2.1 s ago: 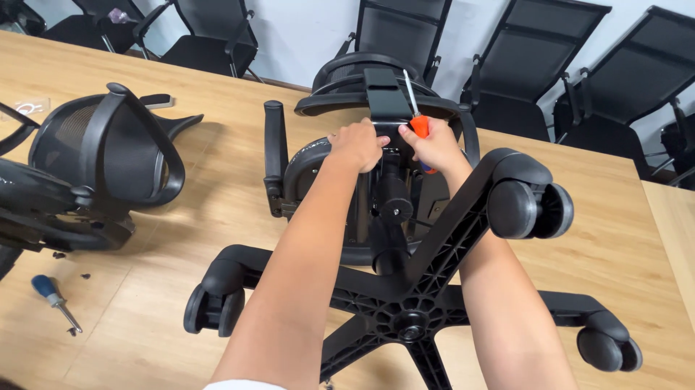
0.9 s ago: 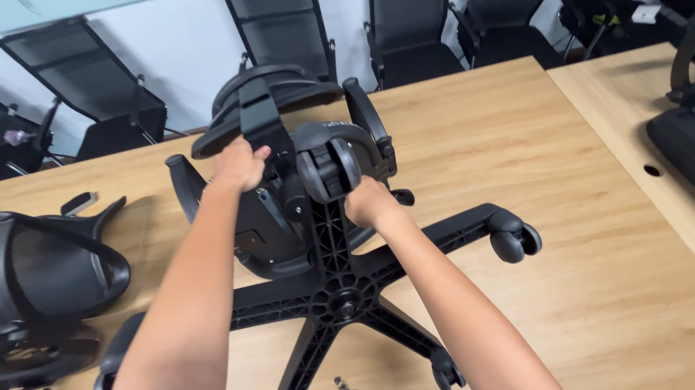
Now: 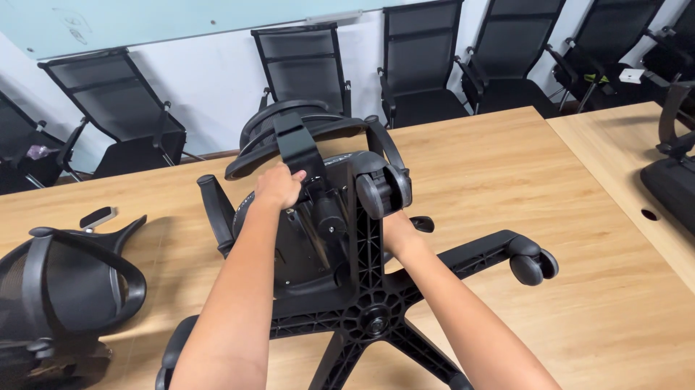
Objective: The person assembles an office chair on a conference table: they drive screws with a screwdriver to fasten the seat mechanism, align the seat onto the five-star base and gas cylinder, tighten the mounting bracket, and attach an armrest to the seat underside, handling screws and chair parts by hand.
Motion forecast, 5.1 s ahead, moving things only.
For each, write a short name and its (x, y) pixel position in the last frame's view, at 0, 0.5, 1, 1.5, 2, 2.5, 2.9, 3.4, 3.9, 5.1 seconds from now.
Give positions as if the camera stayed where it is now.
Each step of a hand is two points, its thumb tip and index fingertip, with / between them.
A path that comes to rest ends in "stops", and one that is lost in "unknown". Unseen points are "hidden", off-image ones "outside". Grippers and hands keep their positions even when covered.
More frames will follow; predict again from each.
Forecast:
five-star chair base with backrest: (356, 271) (358, 269) (353, 269) (355, 268) (349, 267) (348, 265) (345, 267) (346, 261) (336, 258) (333, 245)
black chair seat with armrests: (315, 222) (318, 222) (316, 221) (318, 222) (312, 218) (309, 214) (307, 219) (304, 219) (294, 219) (302, 210)
left hand: (303, 171)/(283, 174) (303, 171)/(283, 174) (301, 171)/(282, 174) (301, 171)/(283, 175) (292, 173)/(277, 173) (287, 179)/(270, 182) (285, 187)/(271, 192) (277, 185)/(272, 184) (267, 176)/(272, 177) (280, 150)/(280, 158)
right hand: (356, 215)/(352, 193) (361, 220)/(359, 205) (361, 220)/(358, 211) (360, 216)/(363, 206) (348, 214)/(351, 209) (344, 209)/(352, 216) (345, 214)/(354, 219) (343, 215)/(349, 217) (342, 216)/(348, 217) (344, 210)/(354, 212)

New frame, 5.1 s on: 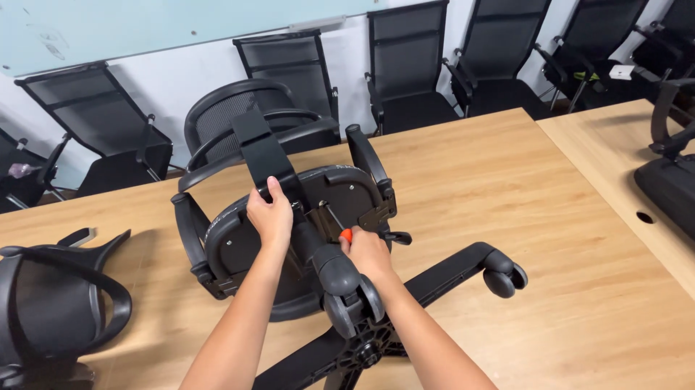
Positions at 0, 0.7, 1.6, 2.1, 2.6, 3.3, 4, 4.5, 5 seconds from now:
orange and blue screwdriver: (346, 234) (363, 228) (346, 198) (342, 214) (332, 215) (401, 204) (584, 274) (496, 346) (496, 348)
five-star chair base with backrest: (331, 276) (339, 286) (349, 284) (331, 291) (334, 298) (342, 301) (366, 307) stops
black chair seat with armrests: (296, 238) (300, 236) (305, 235) (312, 227) stops
left hand: (272, 178)/(272, 185) (265, 190)/(270, 192) (275, 194)/(276, 195) (280, 194)/(282, 200) (279, 195)/(281, 201) (293, 204)/(279, 208) (292, 245)/(284, 245) (309, 299)/(305, 302) (330, 313)/(325, 317)
right hand: (341, 238)/(351, 238) (352, 233)/(361, 235) (335, 203)/(345, 205) (328, 221)/(336, 218) (325, 222)/(334, 222) (395, 212)/(393, 202) (555, 256)/(556, 251) (478, 343)/(482, 337) (473, 347)/(479, 333)

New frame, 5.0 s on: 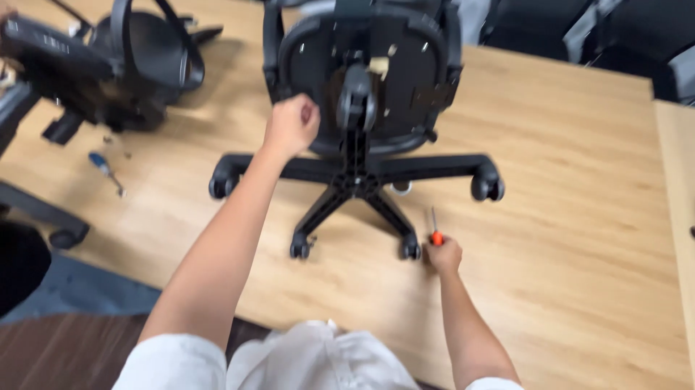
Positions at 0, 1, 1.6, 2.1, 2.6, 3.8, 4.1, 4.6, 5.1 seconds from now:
orange and blue screwdriver: (437, 238) (429, 273) (427, 280) (408, 290) stops
five-star chair base with backrest: (355, 146) (355, 146) (355, 146) (355, 146) (355, 146) (355, 146) (355, 146) (344, 138) (353, 134)
left hand: (316, 108)/(312, 111) (300, 107)/(299, 114) (308, 135)/(298, 139) (301, 228)/(287, 222) (278, 229)/(283, 227) (328, 245)/(330, 246) (329, 226)/(325, 226) (290, 178)/(288, 171) (263, 153)/(266, 144)
right hand: (424, 243)/(436, 239) (420, 276)/(429, 268) (416, 280)/(435, 280) (326, 255)/(327, 242) (322, 251)/(324, 234) (338, 202)/(342, 204) (301, 161)/(305, 159) (301, 72)/(338, 43) (325, 28)/(365, 24)

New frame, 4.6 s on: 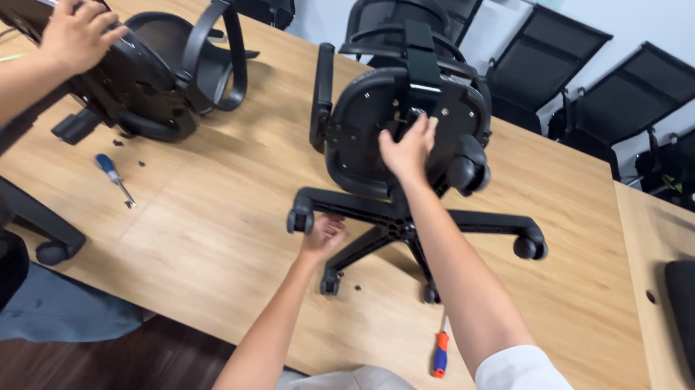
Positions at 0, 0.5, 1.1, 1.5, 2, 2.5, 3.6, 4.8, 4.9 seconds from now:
five-star chair base with backrest: (404, 195) (399, 183) (397, 172) (403, 164) (421, 175) (428, 200) (503, 266) (544, 275) (547, 271)
left hand: (347, 231)/(343, 221) (322, 201)/(324, 192) (369, 109)/(360, 62) (370, 103)/(360, 71) (356, 96)/(346, 63) (379, 194)/(377, 167) (479, 177)/(465, 181) (620, 191)/(604, 190) (622, 190)/(606, 189)
right hand: (385, 133)/(427, 112) (403, 91)/(442, 95) (402, 92)/(429, 91) (408, 97)/(433, 97) (438, 101)/(467, 99) (455, 117)/(487, 114) (652, 192)/(653, 224) (563, 234)/(546, 228) (558, 233)/(541, 229)

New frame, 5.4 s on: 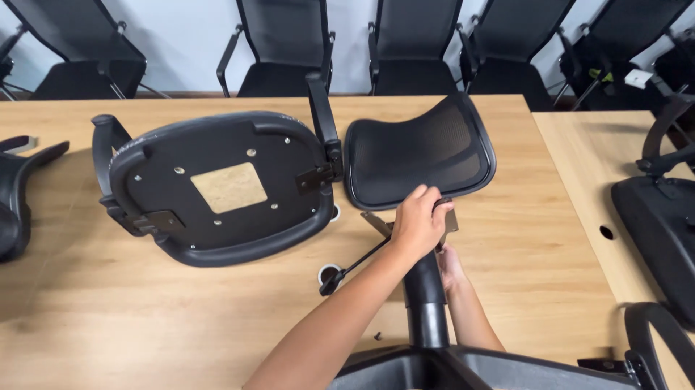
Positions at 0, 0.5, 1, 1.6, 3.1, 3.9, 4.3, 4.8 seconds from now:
five-star chair base with backrest: (426, 298) (426, 294) (420, 293) outside (434, 287) (420, 286) stops
black chair seat with armrests: (226, 188) (226, 188) (226, 188) (226, 188) (226, 188) (226, 188) (226, 188) (244, 186)
left hand: (451, 203)/(437, 206) (469, 201)/(455, 198) (385, 238)/(394, 211) (275, 285)/(273, 276) (345, 284)/(347, 275) (218, 247)/(213, 245) (214, 255)/(212, 260) (215, 244)/(231, 261)
right hand: (434, 239)/(419, 241) (439, 257)/(426, 250) (448, 307)/(446, 291) outside (466, 232)/(469, 231) (424, 240)/(419, 214) (182, 217)/(168, 183) (141, 205)/(114, 170)

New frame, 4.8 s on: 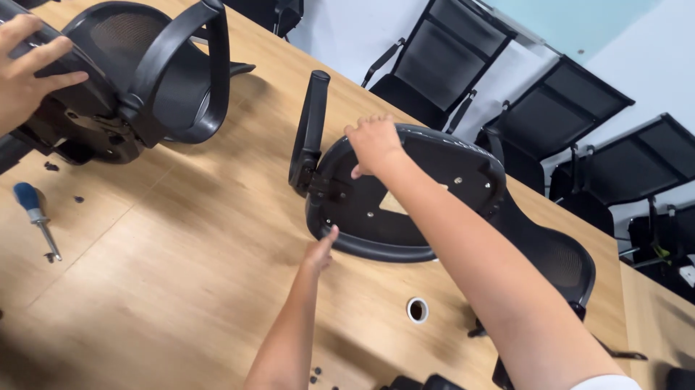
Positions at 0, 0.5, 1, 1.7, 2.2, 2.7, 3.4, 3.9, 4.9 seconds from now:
black chair seat with armrests: (404, 195) (408, 183) (425, 168) (577, 194) (626, 276) (578, 278) (556, 280) (550, 266) (550, 266)
left hand: (336, 226)/(329, 245) (374, 246)/(365, 249) (375, 210)/(346, 218) (494, 154)/(463, 123) outside (635, 245)/(627, 204) (605, 233)/(584, 192) (577, 307)/(565, 283) (352, 372)/(348, 366)
right hand: (353, 172)/(351, 130) (373, 157)/(388, 124) (517, 148)/(560, 129) outside (662, 354)/(664, 341) (625, 358)/(618, 349) (609, 359)/(599, 359) (622, 354)/(612, 348) outside

